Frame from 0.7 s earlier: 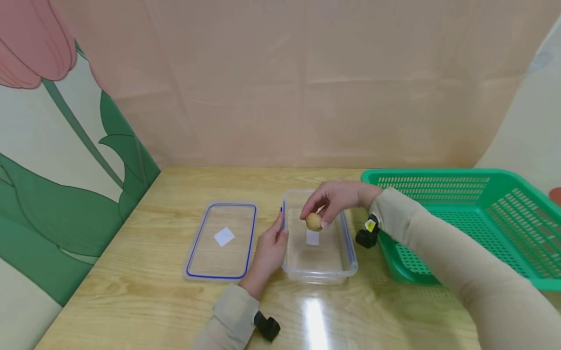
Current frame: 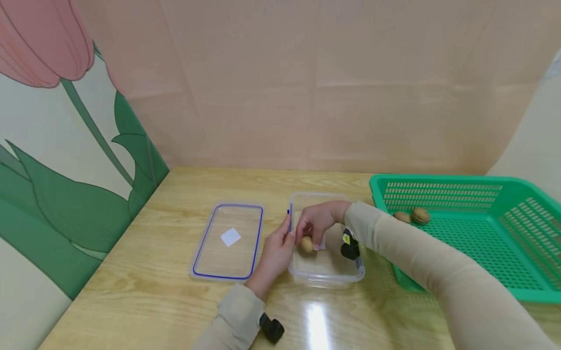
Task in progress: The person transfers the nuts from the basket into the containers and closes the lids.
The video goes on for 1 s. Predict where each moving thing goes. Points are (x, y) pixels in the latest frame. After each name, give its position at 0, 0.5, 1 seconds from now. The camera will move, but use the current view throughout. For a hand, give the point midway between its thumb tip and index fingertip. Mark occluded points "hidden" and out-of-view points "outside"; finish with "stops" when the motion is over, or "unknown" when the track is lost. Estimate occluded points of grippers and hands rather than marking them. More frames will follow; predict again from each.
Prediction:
right hand: (317, 247) (315, 241) (325, 219)

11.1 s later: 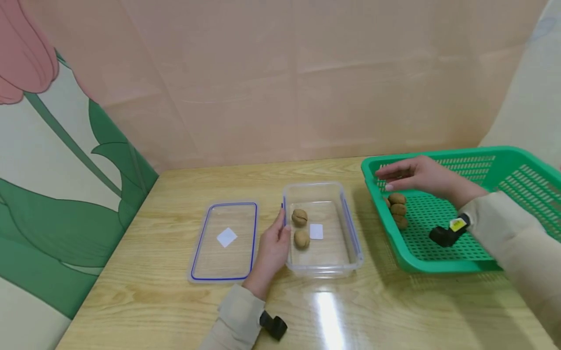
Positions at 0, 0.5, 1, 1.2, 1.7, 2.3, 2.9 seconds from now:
small brown walnut: (397, 199) (397, 199) (397, 199) (396, 200) (396, 198) (395, 196) (399, 182)

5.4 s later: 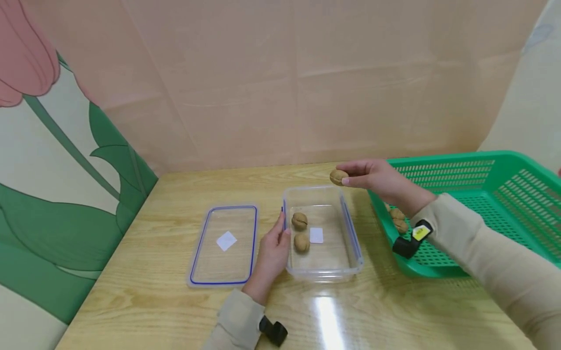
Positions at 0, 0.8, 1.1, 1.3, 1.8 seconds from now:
small brown walnut: hidden (303, 209) (298, 217) (296, 220) (299, 226)

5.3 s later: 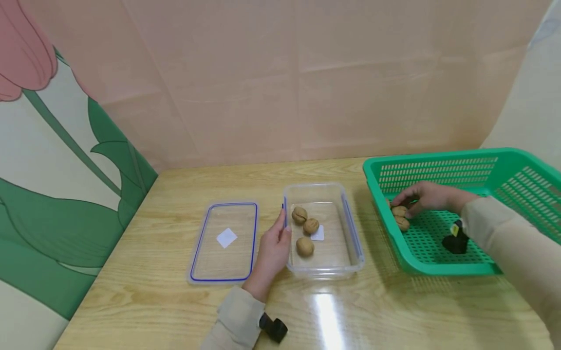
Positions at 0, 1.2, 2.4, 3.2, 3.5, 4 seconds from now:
small brown walnut: (400, 211) (403, 199) (393, 168) (366, 171) (351, 177) (322, 194)
right hand: (409, 212) (413, 200) (405, 170) (375, 171) (359, 176) (332, 195)

